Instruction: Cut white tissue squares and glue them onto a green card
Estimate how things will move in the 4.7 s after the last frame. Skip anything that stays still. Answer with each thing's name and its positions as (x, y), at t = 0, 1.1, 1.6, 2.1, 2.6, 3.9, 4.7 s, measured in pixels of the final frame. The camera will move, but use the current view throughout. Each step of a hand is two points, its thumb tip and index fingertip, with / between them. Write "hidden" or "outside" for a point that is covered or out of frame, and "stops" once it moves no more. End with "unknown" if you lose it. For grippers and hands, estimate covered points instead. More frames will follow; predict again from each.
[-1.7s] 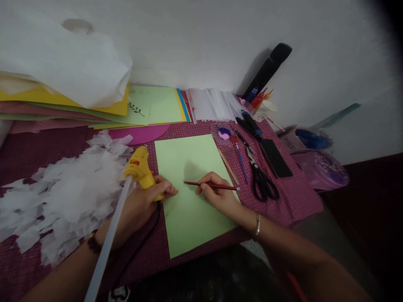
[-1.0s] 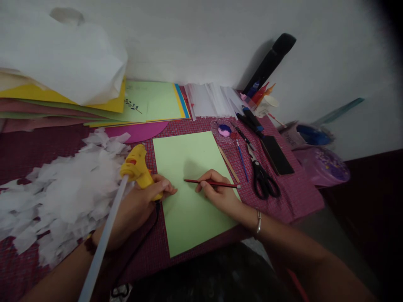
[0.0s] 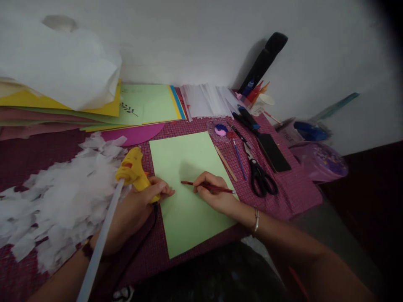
red pencil: (208, 187) (236, 177) (234, 175) (249, 189) stops
right hand: (200, 187)/(196, 188) (222, 175)/(219, 173) (220, 173)/(218, 174) (234, 184)/(232, 183) stops

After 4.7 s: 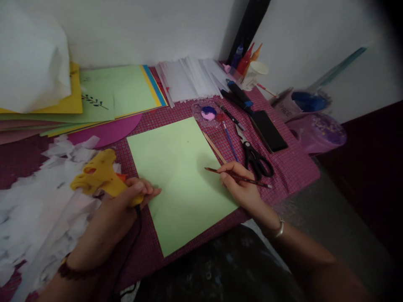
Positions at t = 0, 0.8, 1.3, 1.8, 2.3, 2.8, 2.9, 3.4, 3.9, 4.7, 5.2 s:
red pencil: (238, 177) (234, 184) (235, 184) (240, 173) (178, 158) (182, 156) (190, 158) (222, 174) (237, 191) (215, 152) (213, 158)
right hand: (222, 174)/(219, 175) (220, 181)/(220, 185) (221, 180)/(220, 184) (220, 172)/(219, 171) (170, 163)/(164, 159) (173, 159)/(170, 159) (181, 160)/(176, 161) (216, 176)/(207, 176) (232, 192)/(221, 189) (210, 154)/(204, 150) (209, 159)/(203, 158)

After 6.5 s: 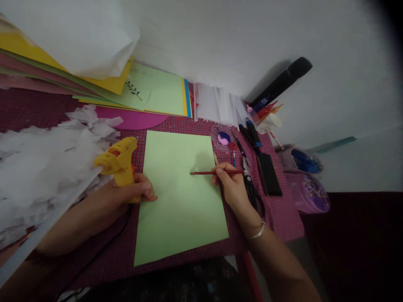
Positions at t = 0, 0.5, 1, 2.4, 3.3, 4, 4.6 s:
red pencil: (219, 172) (223, 165) (219, 173) (201, 180) (226, 177) (241, 211) (236, 214)
right hand: (216, 169)/(214, 172) (220, 164)/(216, 165) (219, 170)/(212, 170) (207, 177)/(199, 179) (225, 173)/(220, 182) (232, 208)/(226, 205) (224, 208)/(224, 211)

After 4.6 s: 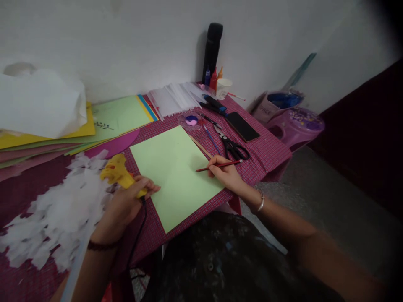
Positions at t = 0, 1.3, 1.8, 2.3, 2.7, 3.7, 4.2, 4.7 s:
red pencil: (219, 166) hidden hidden (262, 183) (220, 175) (218, 175) (218, 176) (223, 184)

